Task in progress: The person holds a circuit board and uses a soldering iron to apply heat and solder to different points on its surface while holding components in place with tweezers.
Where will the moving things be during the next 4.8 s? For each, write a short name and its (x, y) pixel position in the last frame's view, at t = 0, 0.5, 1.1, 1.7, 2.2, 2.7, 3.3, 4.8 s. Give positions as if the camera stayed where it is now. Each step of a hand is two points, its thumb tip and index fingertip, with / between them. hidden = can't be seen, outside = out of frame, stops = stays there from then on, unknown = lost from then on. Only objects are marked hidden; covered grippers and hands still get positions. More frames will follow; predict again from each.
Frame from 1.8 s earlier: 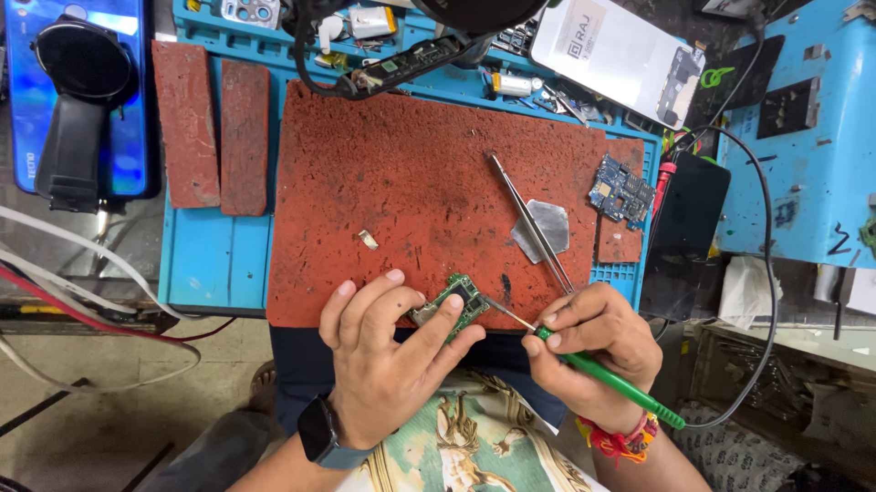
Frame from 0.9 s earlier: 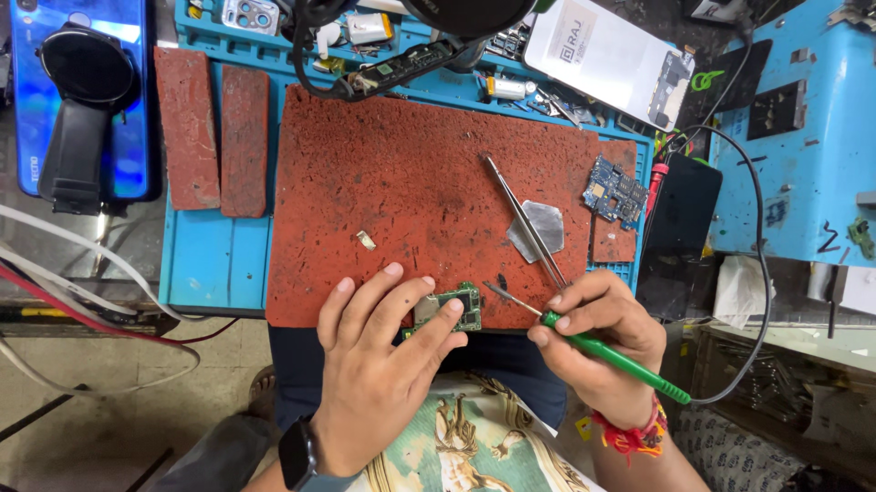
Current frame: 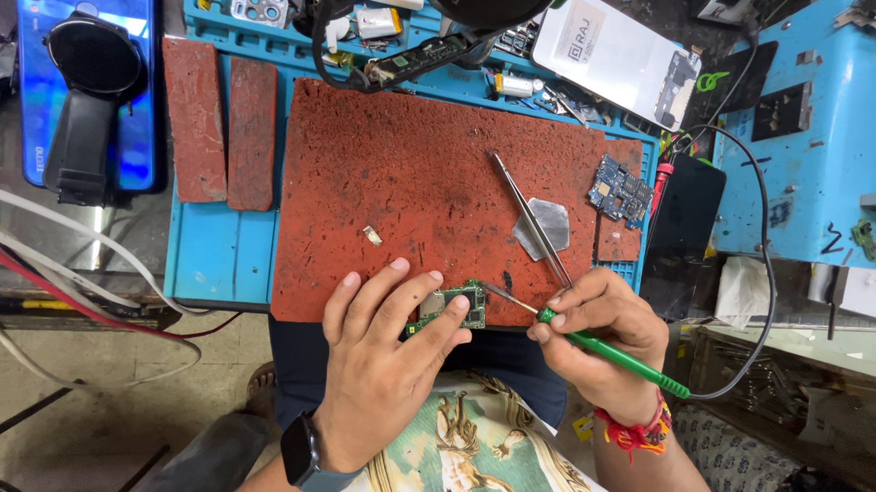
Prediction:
left hand: (463, 342)/(462, 302) (462, 342)/(462, 303) (462, 341)/(462, 302) (464, 342)/(462, 303) (465, 356)/(460, 303) (474, 357)/(458, 315) stops

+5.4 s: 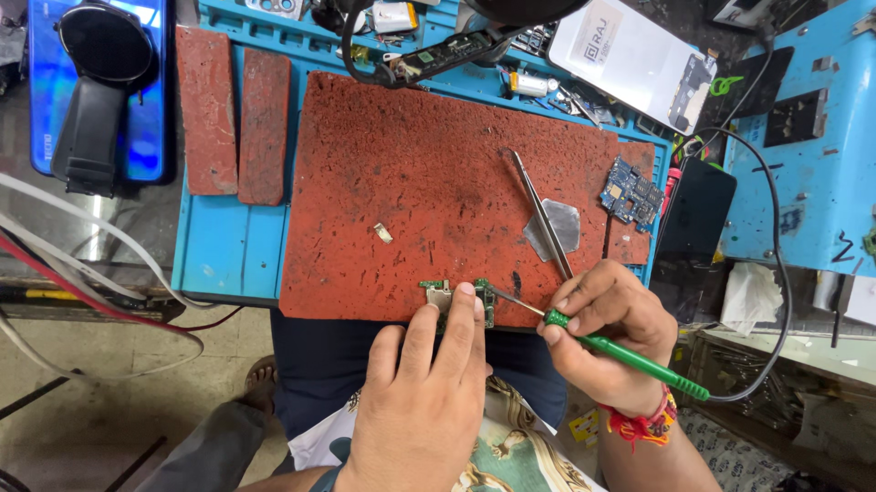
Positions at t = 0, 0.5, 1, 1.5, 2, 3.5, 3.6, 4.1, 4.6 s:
green circuit board: (458, 305) (458, 304) (458, 304) (458, 302) (455, 302) (455, 300) (454, 299) (465, 291) (470, 280)
left hand: (481, 361)/(469, 306) (481, 362)/(468, 305) (476, 365)/(469, 305) (475, 364)/(468, 303) (481, 364)/(466, 301) (479, 356)/(469, 300) (468, 357)/(469, 301) (481, 335)/(478, 286) (480, 326)/(484, 275)

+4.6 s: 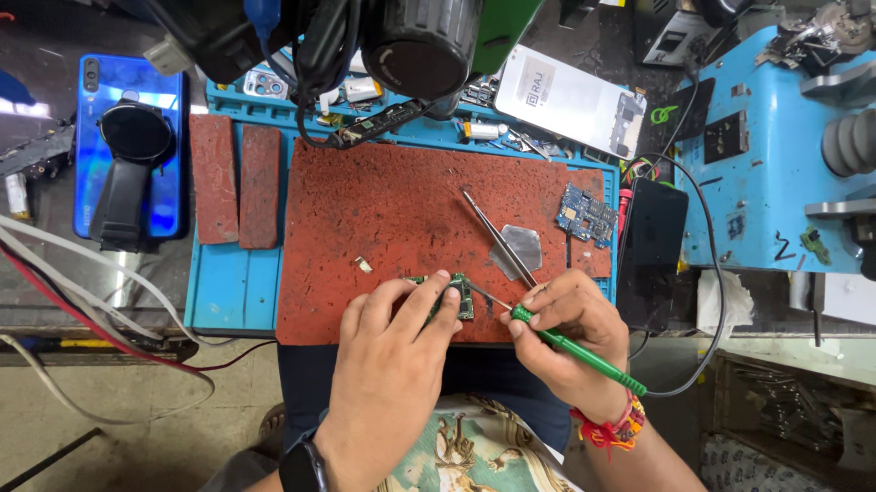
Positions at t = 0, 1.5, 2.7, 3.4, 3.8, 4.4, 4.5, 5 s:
right hand: (516, 322)/(536, 326) (523, 316)/(545, 323) (531, 328)/(554, 336) stops

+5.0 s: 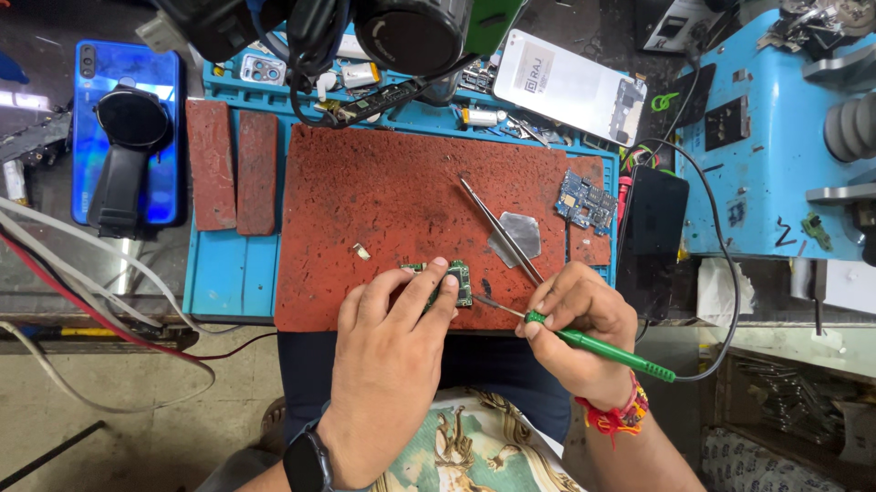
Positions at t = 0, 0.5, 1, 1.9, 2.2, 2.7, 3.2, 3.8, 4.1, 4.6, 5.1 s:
green soldering iron: (574, 338) (575, 340) (575, 340) (572, 329) (568, 330) (546, 339) (546, 337) (614, 320) (611, 315) (604, 314) (600, 314)
metal tweezers: (501, 231) (501, 231) (501, 231) (501, 231) (501, 231) (501, 231) (501, 231) (509, 239) (397, 220) (392, 232) (353, 316)
left hand: (447, 327)/(449, 282) (446, 326)/(449, 284) (443, 326)/(447, 284) (427, 307)/(430, 256) (424, 312)/(426, 282) (413, 320)/(434, 275) (408, 317)/(423, 295) (476, 222)/(478, 213) (395, 239)/(383, 223) (425, 239)/(416, 225) (389, 317)/(392, 294)
right hand: (532, 320)/(557, 330) (532, 324)/(559, 335) (531, 325)/(558, 334) (534, 317)/(556, 319) (527, 319)/(549, 322) (498, 330)/(522, 329) (501, 328)/(524, 326) (595, 304)/(614, 303) (597, 303)/(614, 307) (589, 304)/(606, 307) (585, 306)/(600, 307)

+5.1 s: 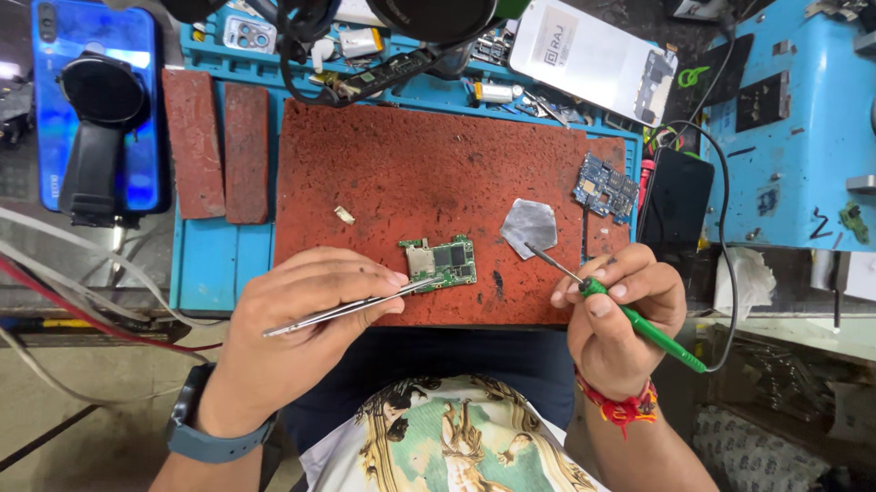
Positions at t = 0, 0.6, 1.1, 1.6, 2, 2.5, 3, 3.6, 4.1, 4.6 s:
green soldering iron: (616, 307) (580, 327) (564, 329) (558, 328) (556, 329) (555, 325) (555, 328) (554, 330) (557, 337) (552, 341)
metal tweezers: (349, 307) (358, 296) (366, 300) (366, 297) (367, 294) (364, 290) (366, 290) (366, 294) (368, 310) (370, 319)
left hand: (388, 309)/(392, 285) (398, 299)/(396, 272) (401, 305)/(402, 277) (404, 305)/(404, 274) (406, 300)/(404, 277) (407, 299)/(402, 270) (406, 301)/(404, 271) (408, 301)/(404, 275) (396, 307)/(404, 292) (390, 321)/(403, 303)
right hand: (600, 298)/(616, 300) (541, 315)/(564, 317) (520, 318)/(546, 319) (515, 314)/(540, 317) (512, 316)/(539, 318) (514, 314)/(539, 315) (511, 317)/(537, 319) (509, 318)/(535, 320) (515, 317)/(542, 327) (507, 323)/(534, 327)

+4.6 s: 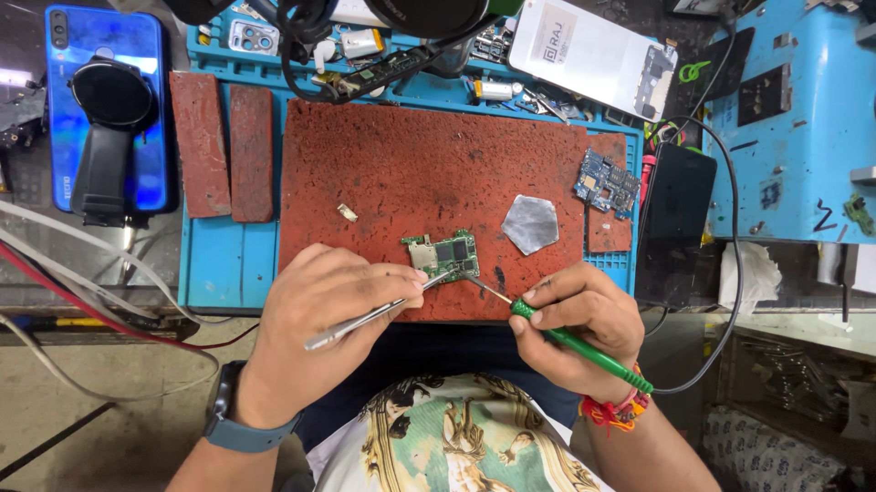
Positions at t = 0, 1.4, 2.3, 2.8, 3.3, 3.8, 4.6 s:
metal tweezers: (379, 309) (380, 310) (375, 275) (377, 277) (382, 307) (377, 283) (376, 279)
left hand: (399, 312)/(411, 294) (406, 305)/(414, 289) (418, 283)/(415, 260) (417, 284)/(414, 262) (410, 300)/(413, 288) (418, 290)/(415, 266) (418, 287)/(417, 261)

